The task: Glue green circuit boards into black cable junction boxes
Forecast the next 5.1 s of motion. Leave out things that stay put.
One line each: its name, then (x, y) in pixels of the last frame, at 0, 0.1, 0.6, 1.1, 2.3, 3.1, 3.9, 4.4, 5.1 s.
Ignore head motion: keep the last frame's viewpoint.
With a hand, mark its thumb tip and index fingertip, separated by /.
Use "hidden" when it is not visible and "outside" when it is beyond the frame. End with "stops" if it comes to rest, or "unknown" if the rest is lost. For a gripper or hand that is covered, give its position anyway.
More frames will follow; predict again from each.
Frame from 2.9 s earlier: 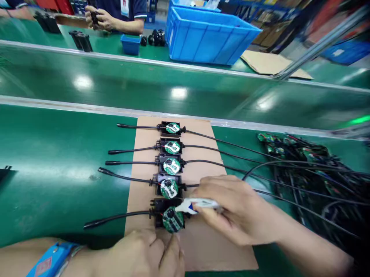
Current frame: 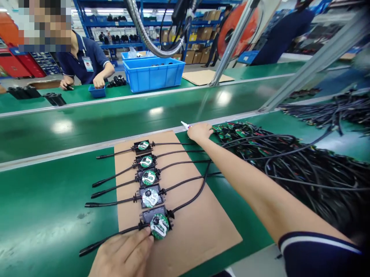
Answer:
black junction box with green board and cables: (157, 222) (157, 223) (157, 220) (155, 218) (152, 211) (157, 214) (158, 213) (153, 215) (154, 223)
left hand: (140, 246)/(151, 239) (135, 240)/(147, 233) (131, 233)/(135, 236) (138, 228)/(141, 234) (139, 228)/(143, 222) (147, 238)/(159, 232) (157, 242)/(166, 215) (134, 223)/(140, 221) (131, 198)/(132, 199)
right hand: (192, 126)/(198, 122) (192, 127)/(196, 121) (184, 212)/(178, 214) (181, 231)/(183, 240) (171, 238)/(165, 232) (176, 225)/(176, 234) (176, 209)/(174, 217) (167, 228)/(155, 220) (173, 187)/(165, 184)

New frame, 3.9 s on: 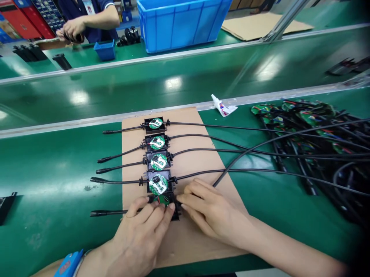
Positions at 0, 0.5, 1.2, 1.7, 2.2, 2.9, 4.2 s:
black junction box with green board and cables: (165, 205) (158, 210) (160, 221) stops
left hand: (161, 230)/(174, 206) (137, 210)/(143, 209) (135, 182)/(137, 183) (145, 183)/(146, 185) (144, 181)/(146, 182) (139, 184)/(148, 177) (148, 199)/(171, 183)
right hand: (188, 202)/(183, 209) (174, 223)/(161, 209) (187, 177)/(177, 172) (191, 196)/(188, 204) (174, 191)/(167, 190) (173, 190)/(165, 189) (181, 176)/(179, 182)

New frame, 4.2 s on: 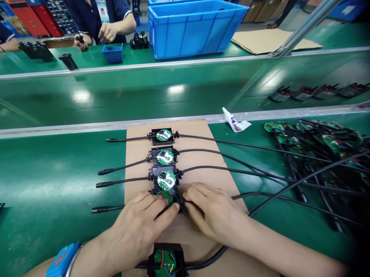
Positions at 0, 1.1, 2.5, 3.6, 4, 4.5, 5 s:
black junction box with green board and cables: (168, 200) (171, 201) (168, 208) stops
left hand: (152, 223)/(179, 205) (153, 219)/(176, 197) (143, 177)/(146, 179) (148, 175)/(152, 179) (143, 177)/(146, 183) (144, 185)/(159, 171) (149, 184)/(162, 173)
right hand: (190, 200)/(188, 206) (189, 195)/(186, 204) (196, 175)/(189, 172) (177, 183)/(173, 185) (177, 184)/(173, 187) (177, 186)/(173, 187) (187, 188)/(179, 180)

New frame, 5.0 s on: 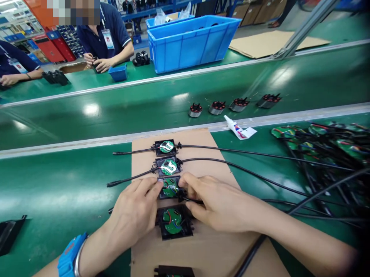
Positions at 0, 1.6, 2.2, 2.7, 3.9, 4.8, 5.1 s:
black junction box with green board and cables: (170, 188) (176, 188) (174, 188) (170, 183) (171, 195) stops
left hand: (153, 198)/(166, 186) (162, 202)/(179, 191) (160, 198)/(175, 189) (153, 187)/(157, 190) (154, 168)/(151, 174) (150, 171)/(153, 175) (147, 175)/(150, 176)

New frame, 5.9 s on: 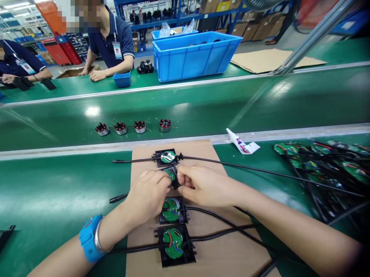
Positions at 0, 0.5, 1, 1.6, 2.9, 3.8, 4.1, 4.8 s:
black junction box with green board and cables: (170, 178) (168, 181) (168, 181) (168, 181) (171, 181) (167, 184) (161, 184) (168, 188)
left hand: (166, 188)/(169, 187) (162, 191)/(166, 195) (162, 190)/(165, 196) (161, 191)/(164, 197) (162, 195)/(177, 185) (148, 180)/(153, 180) (150, 182)/(153, 185) (147, 157)/(150, 159)
right hand: (185, 189)/(183, 186) (183, 178)/(187, 191) (184, 182)/(187, 196) (187, 178)/(187, 185) (186, 181)/(184, 191) (182, 183)/(174, 184) (158, 195)/(158, 191) (192, 157)/(187, 155)

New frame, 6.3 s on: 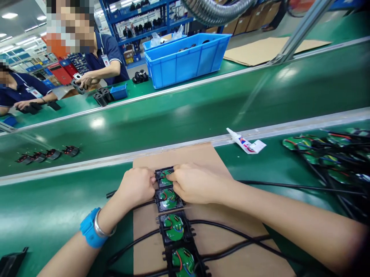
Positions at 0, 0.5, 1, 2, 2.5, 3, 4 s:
black junction box with green board and cables: (184, 262) (184, 262) (184, 262) (184, 262) (184, 262) (184, 262) outside
left hand: (151, 178)/(152, 184) (149, 190)/(160, 174) (161, 182)/(165, 178) (163, 188)/(174, 181) (163, 189)/(176, 177) (157, 184)/(172, 174) outside
right hand: (177, 183)/(176, 186) (177, 184)/(175, 185) (189, 182)/(181, 177) (183, 178)/(182, 182) (183, 173)/(181, 178) (182, 172)/(180, 176) outside

